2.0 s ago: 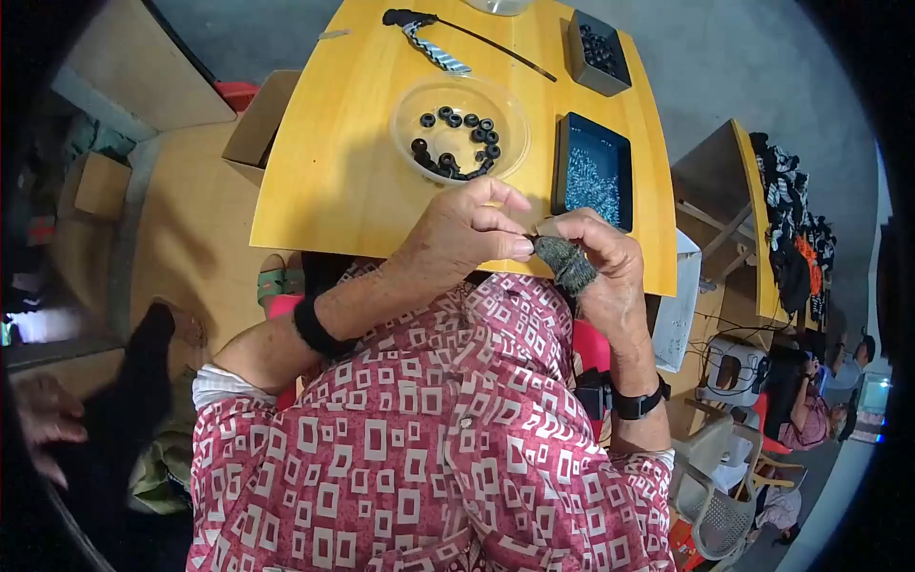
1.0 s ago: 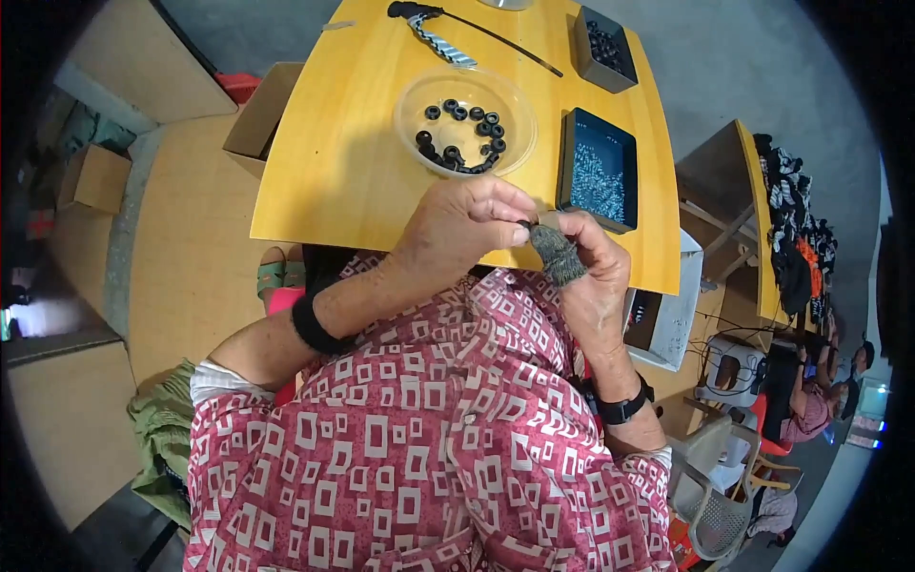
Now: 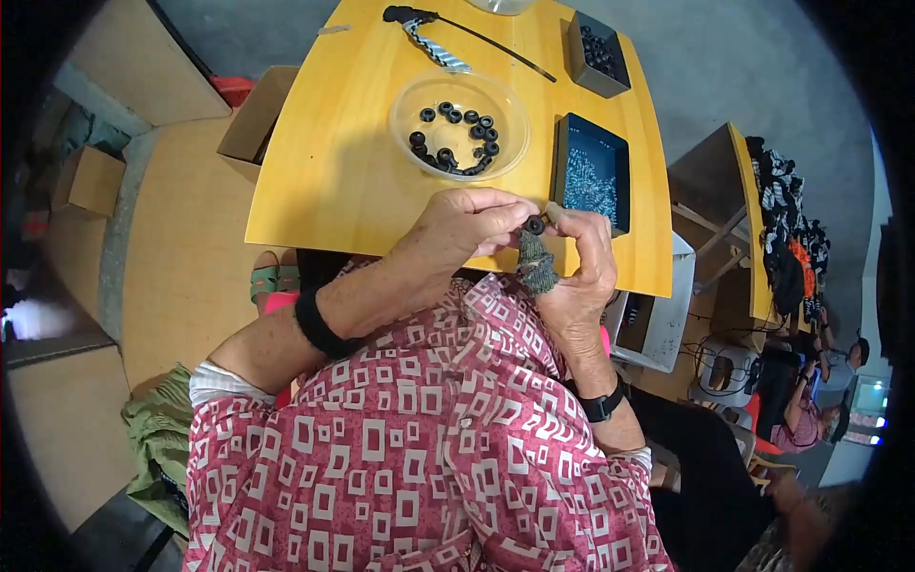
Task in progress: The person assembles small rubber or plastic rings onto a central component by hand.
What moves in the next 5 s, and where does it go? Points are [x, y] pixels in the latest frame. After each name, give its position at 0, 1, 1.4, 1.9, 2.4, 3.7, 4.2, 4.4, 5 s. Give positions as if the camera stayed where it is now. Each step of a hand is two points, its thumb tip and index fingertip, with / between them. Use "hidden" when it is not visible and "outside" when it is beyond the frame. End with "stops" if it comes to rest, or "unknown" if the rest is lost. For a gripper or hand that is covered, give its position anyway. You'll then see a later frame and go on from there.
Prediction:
small black plastic ring: [533, 225] [537, 220] [538, 227] [537, 232] [535, 236] [531, 198] [522, 210] [525, 214] [529, 225]
left hand: [525, 213]/[532, 212] [528, 220]/[531, 216] [531, 230]/[533, 226] [527, 226]/[527, 230] [530, 207]/[536, 213] [525, 205]/[535, 184] [518, 220]/[524, 204] [518, 221]/[525, 207] [523, 224]/[531, 217]
right hand: [518, 242]/[553, 220] [529, 246]/[546, 206] [551, 257]/[549, 220] [531, 246]/[543, 229] [532, 245]/[554, 232] [536, 228]/[552, 198] [531, 241]/[551, 222] [525, 241]/[548, 231] [527, 252]/[547, 244]

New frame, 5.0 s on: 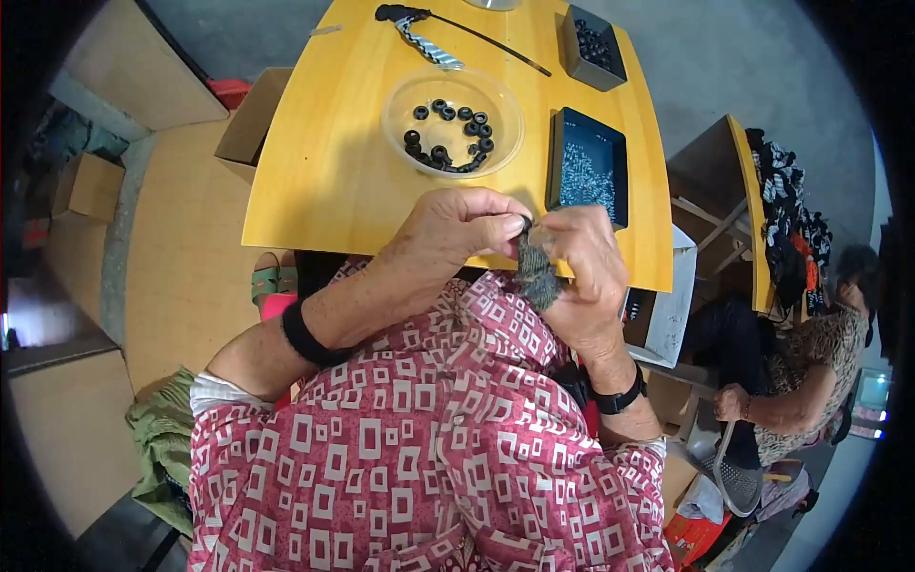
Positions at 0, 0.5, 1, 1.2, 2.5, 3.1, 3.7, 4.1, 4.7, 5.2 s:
small black plastic ring: [525, 223] [520, 215] [522, 236] [518, 238] [517, 238] [520, 263] [530, 270] [527, 275] [538, 259] [532, 252]
left hand: [518, 223]/[527, 215] [503, 209]/[518, 209] [506, 231]/[519, 230] [505, 231]/[518, 230] [512, 236]/[519, 228] [514, 255]/[518, 218] [530, 261]/[533, 220] [524, 267]/[527, 222] [536, 250]/[537, 215] [528, 241]/[531, 204]
right hand: [523, 250]/[542, 242] [544, 247]/[557, 227] [535, 260]/[544, 239] [535, 264]/[543, 244] [533, 266]/[538, 249] [526, 289]/[524, 249] [543, 282]/[540, 251] [535, 285]/[533, 256] [526, 269]/[543, 238] [511, 271]/[536, 235]

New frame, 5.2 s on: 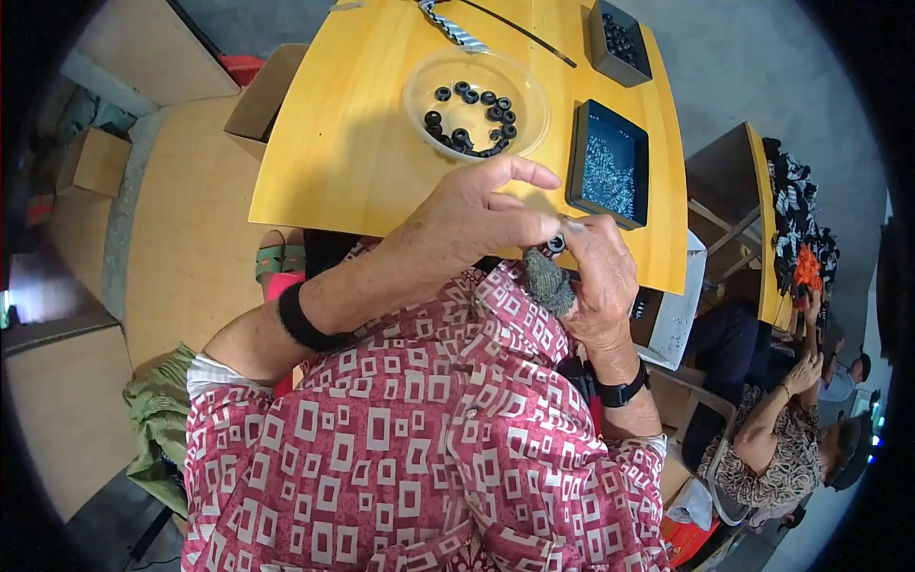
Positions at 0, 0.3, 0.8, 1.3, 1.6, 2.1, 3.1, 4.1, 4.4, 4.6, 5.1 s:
small black plastic ring: [553, 243] [542, 244] [538, 247] [542, 235] [551, 225] [549, 230] [553, 235] [409, 119] [193, 53] hidden hidden
left hand: [551, 232]/[555, 194] [565, 174]/[576, 184] [576, 154]/[619, 201] [582, 137]/[628, 199] [573, 133]/[618, 200] [576, 148]/[622, 196] [531, 181]/[554, 194] [382, 104]/[402, 81] [176, 55]/[187, 44] [212, 55]/[208, 55] [276, 52]/[291, 39]
right hand: [529, 261]/[558, 226] [518, 254]/[546, 222] [536, 253]/[540, 216] [525, 248]/[547, 217] [521, 244]/[548, 209] [517, 249]/[542, 222] [530, 246]/[561, 212] [533, 253]/[533, 216] [546, 252]/[538, 214] [552, 247]/[543, 211] [645, 215]/[648, 189]

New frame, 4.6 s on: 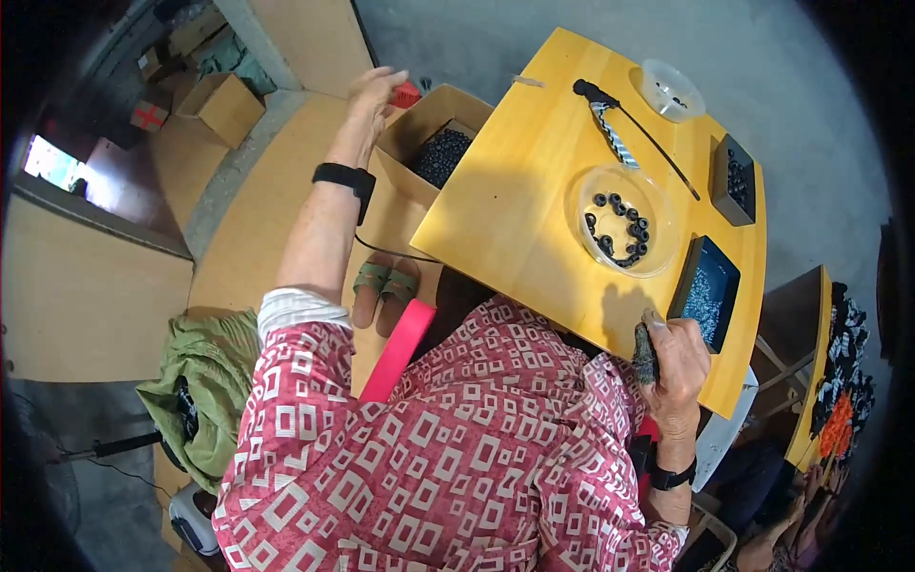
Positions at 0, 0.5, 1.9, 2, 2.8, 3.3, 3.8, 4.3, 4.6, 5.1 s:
small black plastic ring: hidden hidden hidden hidden hidden [626, 205] [625, 186] [625, 191] [618, 196] [614, 213]
left hand: [402, 72]/[394, 69] [493, 110]/[502, 102] [609, 211]/[617, 208] [624, 225]/[633, 224] [625, 216]/[621, 210] [616, 201]/[619, 199] [626, 176]/[632, 180] [625, 182]/[628, 185] [614, 189]/[623, 188] [607, 205]/[619, 207]
right hand: [650, 349]/[655, 319] [722, 340]/[730, 320] [708, 322]/[705, 293] [708, 322]/[705, 293] [717, 316]/[713, 292] [713, 320]/[709, 294] [703, 270]/[695, 246] [635, 241]/[628, 232] [647, 233]/[639, 215] [684, 218]/[674, 196]

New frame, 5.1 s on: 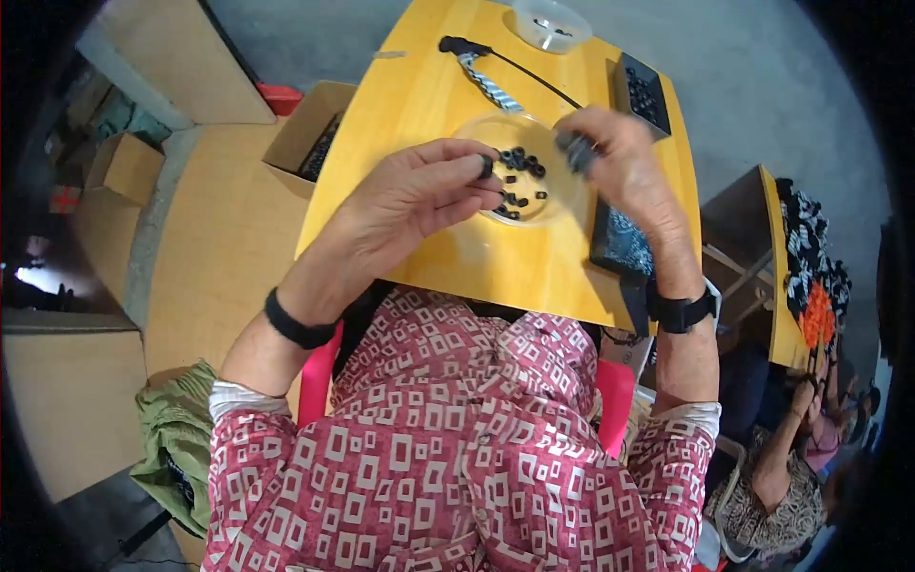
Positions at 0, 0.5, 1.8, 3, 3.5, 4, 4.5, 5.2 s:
small black plastic ring: [485, 167] [517, 223] [554, 259] [575, 245] [578, 261] [579, 261] [572, 245] [563, 251]
left hand: [471, 161]/[491, 159] [503, 203]/[523, 211] [550, 260]/[561, 248] [565, 236]/[575, 238] [568, 258]/[578, 250] [569, 258]/[582, 248] [564, 242]/[577, 226] [555, 241]/[560, 237]
right hand: [581, 149]/[563, 129] [641, 234]/[622, 205] [636, 245]/[621, 228] [627, 264]/[636, 248] [605, 282]/[616, 264] [613, 297]/[624, 273] [596, 295]/[611, 275] [569, 303]/[582, 282]

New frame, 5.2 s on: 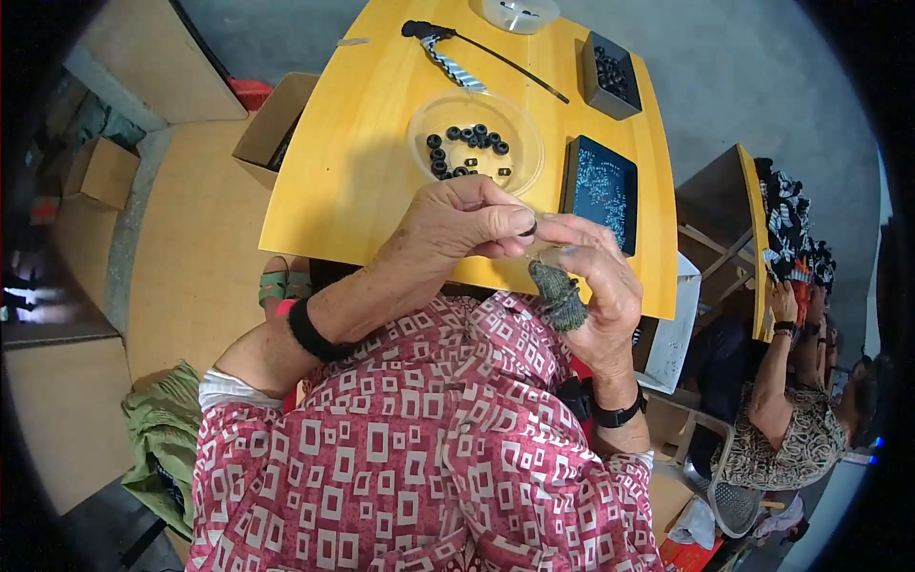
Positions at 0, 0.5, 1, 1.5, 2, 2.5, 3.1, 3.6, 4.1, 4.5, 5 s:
small black plastic ring: [528, 227] [539, 244] [534, 241] [528, 237] [534, 234] [537, 237] [532, 235] [513, 250] [439, 184] [439, 177] [456, 172]
left hand: [518, 216]/[525, 213] [529, 242]/[536, 235] [524, 238]/[531, 228] [524, 244]/[537, 227] [519, 228]/[532, 227] [524, 231]/[535, 227] [522, 229]/[532, 228] [503, 251]/[513, 241] [422, 182]/[441, 171] [416, 171]/[439, 159] [443, 170]/[459, 158]
right hand: [536, 279]/[548, 258] [542, 271]/[557, 251] [538, 268]/[551, 240] [537, 264]/[551, 238] [557, 255]/[570, 241] [544, 264]/[563, 243] [550, 260]/[572, 236] [514, 280]/[529, 251] [546, 164]/[531, 141] [502, 162]/[486, 154] [501, 189]/[508, 161]

